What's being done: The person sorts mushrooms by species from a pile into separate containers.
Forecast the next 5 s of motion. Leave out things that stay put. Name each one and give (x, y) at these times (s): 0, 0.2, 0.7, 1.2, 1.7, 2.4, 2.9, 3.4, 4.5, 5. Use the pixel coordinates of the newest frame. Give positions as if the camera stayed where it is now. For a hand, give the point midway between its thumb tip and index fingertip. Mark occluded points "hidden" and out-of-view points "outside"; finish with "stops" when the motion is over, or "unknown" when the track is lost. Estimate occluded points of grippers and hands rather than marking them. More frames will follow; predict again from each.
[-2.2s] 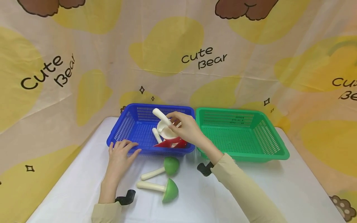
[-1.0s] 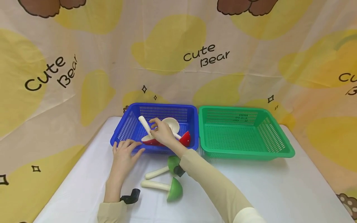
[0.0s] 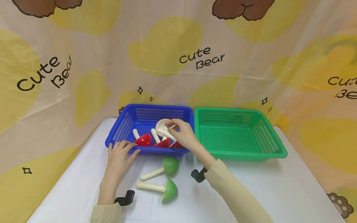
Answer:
green-capped toy mushroom: (161, 189) (161, 189) (161, 189) (161, 189) (161, 189) (161, 189) (161, 189) (161, 189) (165, 189) (181, 184)
left hand: (135, 149) (135, 149) (135, 148) (138, 149) (143, 151) (154, 156) (163, 170) (158, 185) (159, 188) (174, 182)
right hand: (164, 127) (171, 129) (194, 135) (214, 142) (235, 146) (251, 150) (255, 153) (255, 156) unknown

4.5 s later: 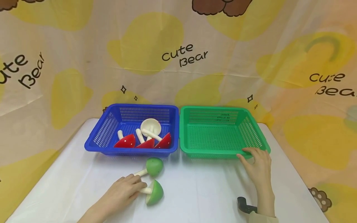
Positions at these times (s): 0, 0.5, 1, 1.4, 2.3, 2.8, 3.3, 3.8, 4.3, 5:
green-capped toy mushroom: (148, 191) (163, 186) (185, 169) (195, 155) (211, 139) (211, 141) (212, 144) (208, 144) stops
left hand: (141, 190) (156, 184) (177, 166) (188, 153) (204, 139) (205, 141) (206, 145) (202, 140) (197, 142) (178, 148)

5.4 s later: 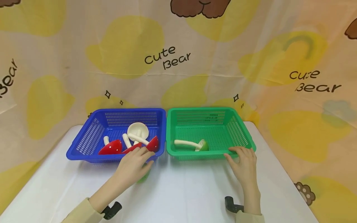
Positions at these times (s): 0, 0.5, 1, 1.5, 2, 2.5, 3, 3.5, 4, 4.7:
green-capped toy mushroom: (141, 178) (141, 178) (141, 178) (141, 178) (132, 177) (135, 177) (147, 175) (163, 166) (178, 144) (193, 126)
left hand: (151, 160) (142, 168) (134, 173) (127, 175) (127, 179) (128, 179) (140, 178) (156, 166) (168, 144) (183, 128)

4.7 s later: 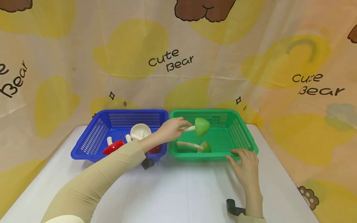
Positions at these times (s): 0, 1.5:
left hand: (186, 129) (190, 135)

